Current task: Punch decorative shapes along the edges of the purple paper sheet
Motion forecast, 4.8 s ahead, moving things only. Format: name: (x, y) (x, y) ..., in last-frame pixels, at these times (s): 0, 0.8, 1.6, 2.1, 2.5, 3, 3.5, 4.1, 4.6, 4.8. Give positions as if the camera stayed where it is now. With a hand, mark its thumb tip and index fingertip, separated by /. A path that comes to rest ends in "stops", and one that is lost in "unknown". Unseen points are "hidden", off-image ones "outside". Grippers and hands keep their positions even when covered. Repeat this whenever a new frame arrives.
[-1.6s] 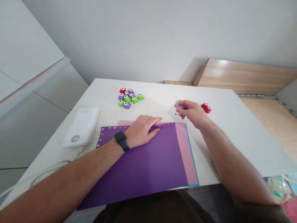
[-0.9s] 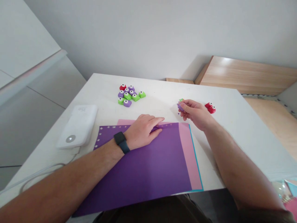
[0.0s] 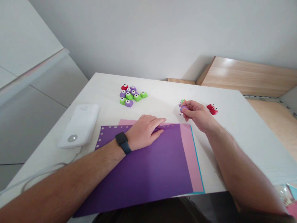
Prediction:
small purple craft punch: (183, 109) (183, 107) (183, 109) (183, 110) (181, 109) (178, 111) (179, 110) (183, 107) (175, 113) (177, 112)
right hand: (181, 109)/(182, 108) (184, 103)/(184, 108) (185, 101)/(180, 112) (184, 101)/(180, 110) (180, 104)/(181, 109) (176, 111)/(176, 110) (179, 106)/(178, 110) (187, 98)/(183, 108) (175, 112)/(174, 111) (177, 111)/(175, 110)

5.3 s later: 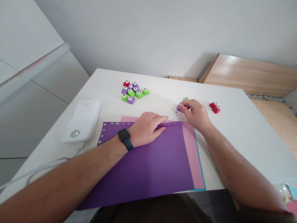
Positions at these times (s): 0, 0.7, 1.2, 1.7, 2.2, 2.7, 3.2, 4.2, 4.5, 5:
small purple craft punch: (180, 108) (184, 105) (184, 105) (177, 110) (181, 108) (182, 109) (183, 110) (184, 106) (179, 108) (173, 114)
left hand: (164, 128)/(167, 120) (164, 128)/(167, 120) (164, 128)/(167, 121) (164, 128)/(167, 121) (164, 128)/(167, 120) (164, 128)/(167, 121) (164, 128)/(167, 120) (165, 128)/(167, 122) (164, 129)/(164, 130) (164, 132)/(163, 132)
right hand: (180, 106)/(179, 106) (188, 97)/(185, 106) (188, 97)/(184, 105) (178, 107)/(177, 110) (186, 100)/(182, 108) (186, 100)/(181, 110) (186, 100)/(180, 111) (182, 106)/(184, 106) (178, 109)/(179, 108) (173, 115)/(173, 114)

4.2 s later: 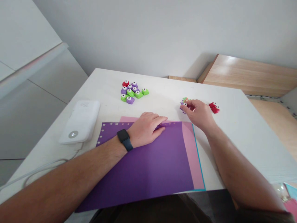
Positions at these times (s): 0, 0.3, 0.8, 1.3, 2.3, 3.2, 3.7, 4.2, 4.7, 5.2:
small purple craft punch: (184, 107) (179, 109) (173, 115) (180, 110) (187, 111) (198, 117) stops
colored paper stack with purple top sheet: (143, 158) (143, 158) (143, 159) (143, 159) (143, 156) (151, 154) (151, 156) (152, 157) (149, 162) (152, 160)
left hand: (164, 128)/(167, 122) (164, 129)/(164, 130) (164, 132)/(163, 132) (166, 133)/(164, 128) (164, 125)/(166, 125) (121, 141)/(116, 125) (125, 137)/(123, 127) (124, 138)/(120, 136) (131, 138)/(128, 127) (119, 149)/(101, 113)
right hand: (182, 107)/(184, 106) (178, 109)/(179, 108) (173, 115)/(173, 114) (179, 110)/(180, 110) (185, 110)/(187, 111) (199, 143)/(199, 131) (194, 144)/(193, 133) (194, 145)/(192, 136) (193, 146)/(192, 137) (197, 139)/(194, 131)

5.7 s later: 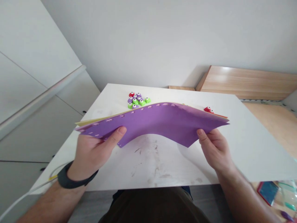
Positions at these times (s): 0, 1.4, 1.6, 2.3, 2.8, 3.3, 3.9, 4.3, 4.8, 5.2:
small purple craft punch: (191, 118) (191, 118) (191, 118) (191, 118) (191, 118) (191, 118) (192, 116) (192, 116) (190, 111) (188, 113)
colored paper stack with purple top sheet: (155, 120) (156, 122) (157, 121) (157, 144) (156, 144) stops
left hand: (124, 128)/(121, 118) (129, 130)/(128, 121) (130, 130)/(129, 122) (138, 135)/(134, 129) (135, 135)/(130, 124) (147, 132)/(142, 116) (171, 123)/(169, 117) (174, 121)/(174, 120) stops
right hand: (199, 131)/(196, 122) (198, 132)/(196, 127) (196, 132)/(194, 128) (187, 137)/(185, 136) (184, 137)/(187, 133) (182, 135)/(187, 129) (189, 115)/(192, 114) (189, 117)/(191, 117) (189, 115)/(188, 110) (187, 116)/(185, 111)

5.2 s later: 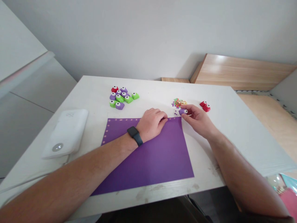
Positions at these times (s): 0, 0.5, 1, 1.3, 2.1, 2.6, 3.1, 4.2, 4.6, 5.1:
small purple craft punch: (183, 112) (179, 115) (180, 115) (180, 114) (180, 114) (179, 116) (179, 115) (178, 119) stops
right hand: (182, 115)/(180, 108) (180, 119)/(178, 111) (181, 119)/(178, 111) (182, 119)/(179, 110) (183, 120)/(178, 110) (182, 120)/(177, 112) (182, 119)/(177, 111) (181, 122)/(175, 114) stops

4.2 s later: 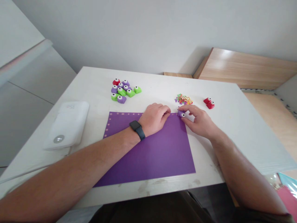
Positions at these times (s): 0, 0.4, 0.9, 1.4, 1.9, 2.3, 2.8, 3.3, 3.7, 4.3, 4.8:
left hand: (169, 114)/(170, 115) (169, 114)/(169, 115) (169, 115)/(169, 115) (169, 115)/(170, 114) (169, 116)/(170, 114) (169, 117)/(169, 115) (168, 119)/(168, 117) stops
right hand: (184, 118)/(179, 110) (183, 118)/(178, 110) (183, 117)/(177, 110) (183, 117)/(178, 111) (183, 117)/(178, 111) (184, 119)/(178, 112) (183, 122)/(177, 115) stops

